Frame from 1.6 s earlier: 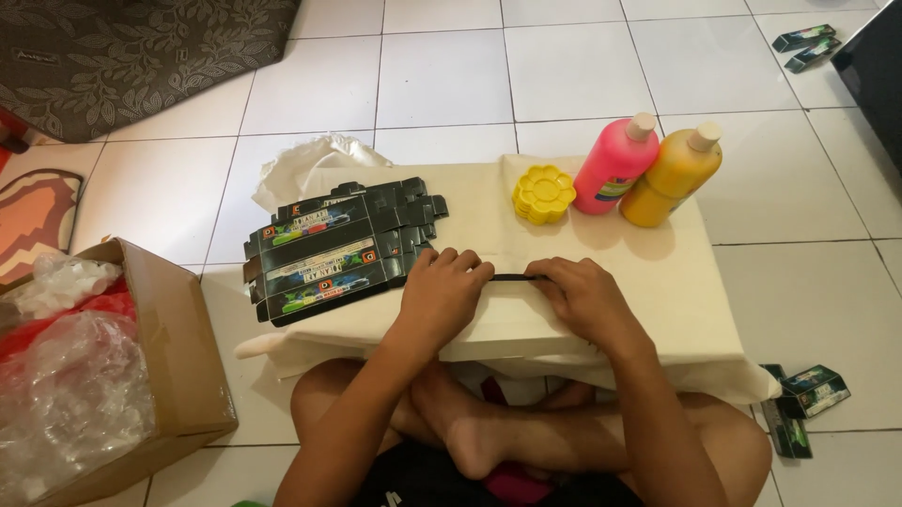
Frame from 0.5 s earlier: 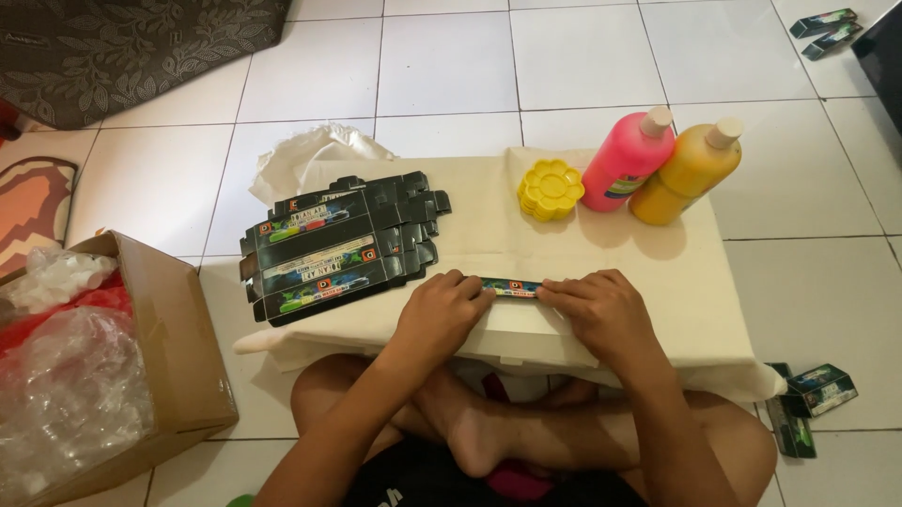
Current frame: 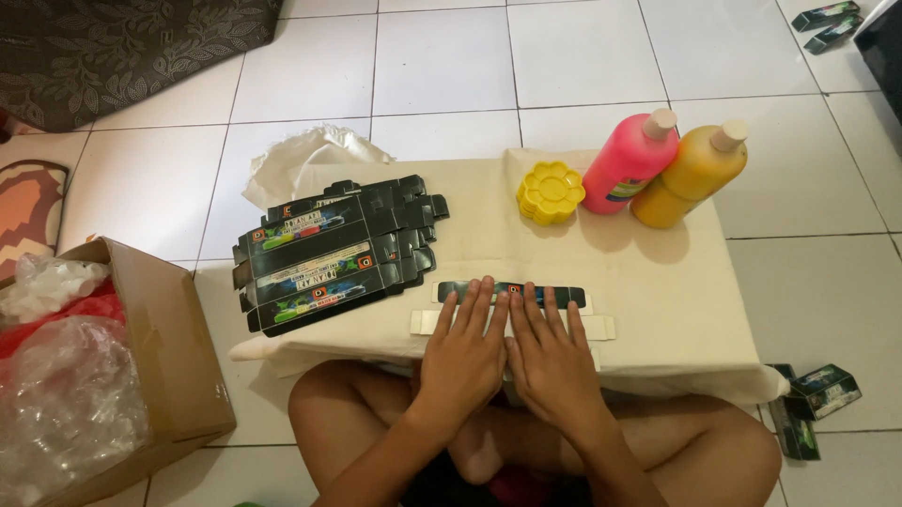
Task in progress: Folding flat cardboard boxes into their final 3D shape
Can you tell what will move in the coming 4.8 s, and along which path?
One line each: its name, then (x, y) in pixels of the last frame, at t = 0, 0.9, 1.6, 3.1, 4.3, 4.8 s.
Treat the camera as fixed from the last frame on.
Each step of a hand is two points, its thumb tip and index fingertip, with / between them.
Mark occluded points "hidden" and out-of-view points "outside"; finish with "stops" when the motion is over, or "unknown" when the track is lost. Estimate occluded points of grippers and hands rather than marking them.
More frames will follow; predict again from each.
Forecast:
black printed cardboard carton: (510, 318) (509, 320) (499, 298) (508, 276) (513, 286) (512, 293)
left hand: (505, 338)/(502, 291) (508, 340)/(493, 296) (484, 318)/(479, 306) (488, 308)/(495, 287) stops
right hand: (508, 345)/(515, 295) (520, 329)/(532, 293) (488, 298)/(480, 274) (480, 263)/(480, 243) (490, 259)/(499, 255) (495, 256)/(506, 253)

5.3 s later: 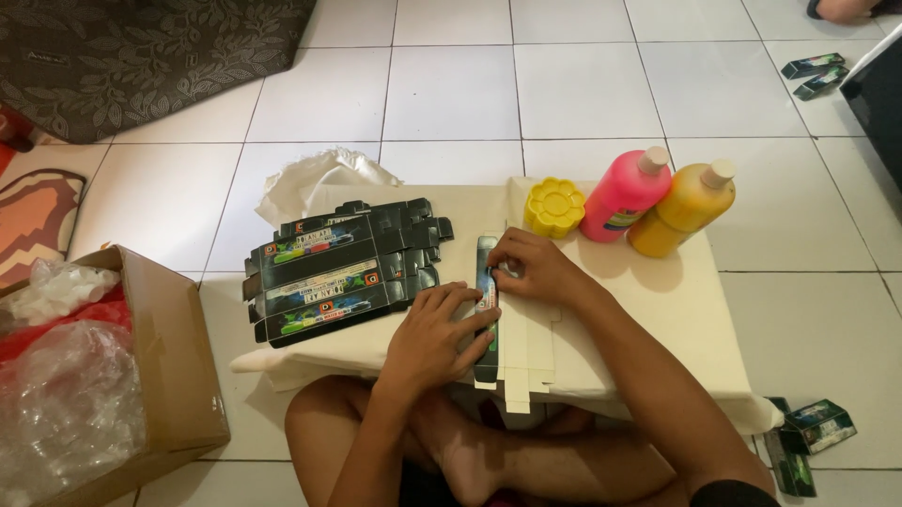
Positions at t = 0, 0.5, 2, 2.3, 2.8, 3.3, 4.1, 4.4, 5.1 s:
black printed cardboard carton: (512, 315) (511, 316) (505, 315) (505, 314) (506, 313) (510, 313) (510, 328) (508, 303) (500, 251)
left hand: (491, 333)/(496, 315) (490, 336)/(493, 309) (481, 330)/(482, 304) (480, 327)/(480, 305) (480, 328)/(487, 299) (481, 329)/(486, 302) (485, 336)/(493, 299) (473, 292)/(485, 280) (468, 223)/(483, 209)
right hand: (495, 275)/(495, 266) (497, 250)/(499, 245) (494, 348)/(479, 291) (487, 384)/(472, 306) (489, 340)/(496, 273) (500, 271)/(501, 240) (519, 303)/(510, 280) (533, 284)/(531, 276) (539, 246)/(545, 236)

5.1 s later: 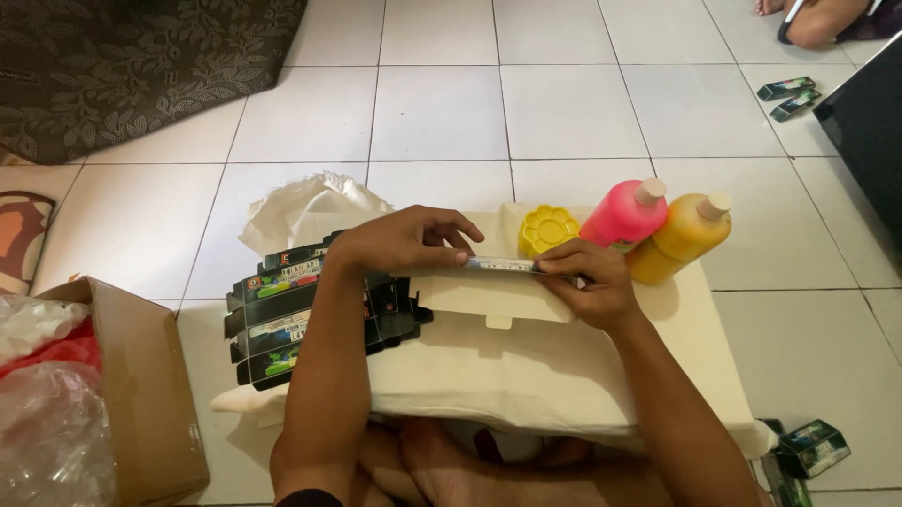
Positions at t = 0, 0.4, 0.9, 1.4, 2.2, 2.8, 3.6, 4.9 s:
black printed cardboard carton: (498, 286) (492, 274) (512, 228) (504, 233) (483, 264) (484, 232) (517, 234) (535, 225)
left hand: (463, 260)/(477, 243) (454, 262)/(470, 243) (392, 193)/(395, 142) (511, 233)/(501, 232) (496, 208)/(493, 188) (498, 214)/(489, 223) (517, 234)/(498, 221) (528, 269)/(523, 265)
right hand: (537, 279)/(543, 268) (526, 287)/(523, 236) (549, 267)/(553, 242) (512, 285)/(523, 270) (486, 310)/(506, 333) (488, 303)/(502, 276) (511, 278)/(517, 268) (504, 285)/(518, 328)

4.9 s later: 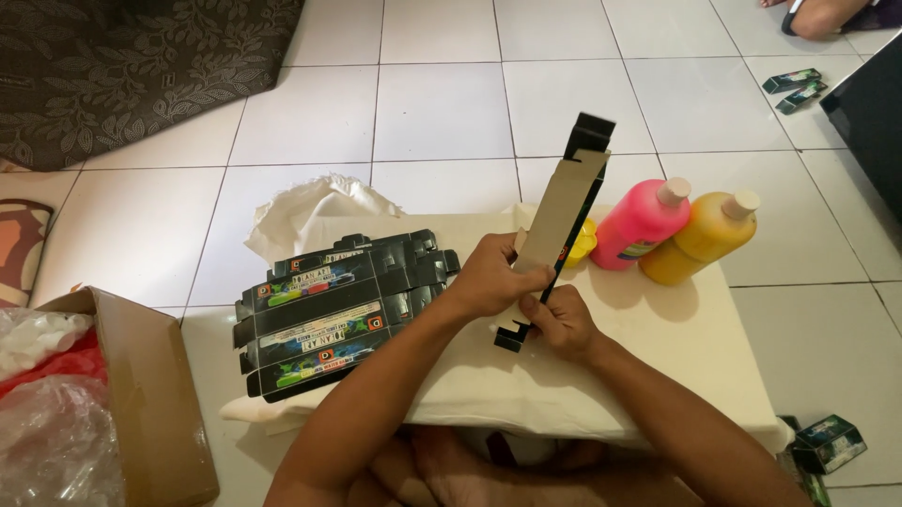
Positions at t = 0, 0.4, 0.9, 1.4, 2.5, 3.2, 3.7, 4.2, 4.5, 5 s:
black printed cardboard carton: (557, 232) (535, 236) (519, 258) (520, 276) (524, 281) (522, 276) (513, 266) (527, 237) (557, 222) (514, 224)
left hand: (550, 278)/(543, 273) (549, 251)/(534, 250) (540, 232)/(524, 247) (539, 227)/(525, 242) (542, 240)/(527, 251) (544, 253)/(528, 258) (532, 229)/(519, 241) (545, 246)/(528, 252) (558, 274)/(546, 263) (537, 236)/(522, 234)
right hand: (523, 294)/(536, 338) (517, 296)/(539, 336) (519, 294)/(544, 333) (528, 290)/(546, 325) (532, 296)/(548, 323) (531, 292)/(548, 325) (522, 301)/(547, 336) (526, 299)/(550, 332) (541, 288)/(554, 328) (528, 293)/(556, 330)

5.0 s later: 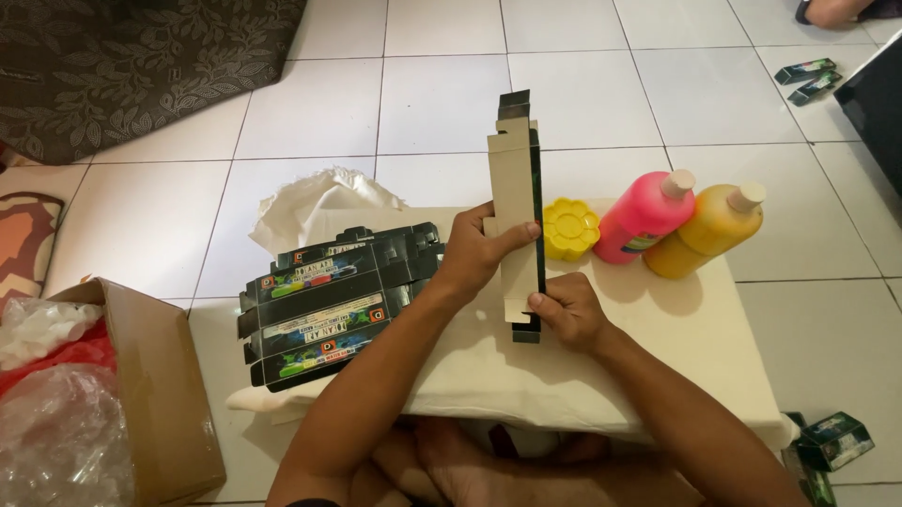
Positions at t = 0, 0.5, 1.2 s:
black printed cardboard carton: (516, 218) (520, 268) (526, 292)

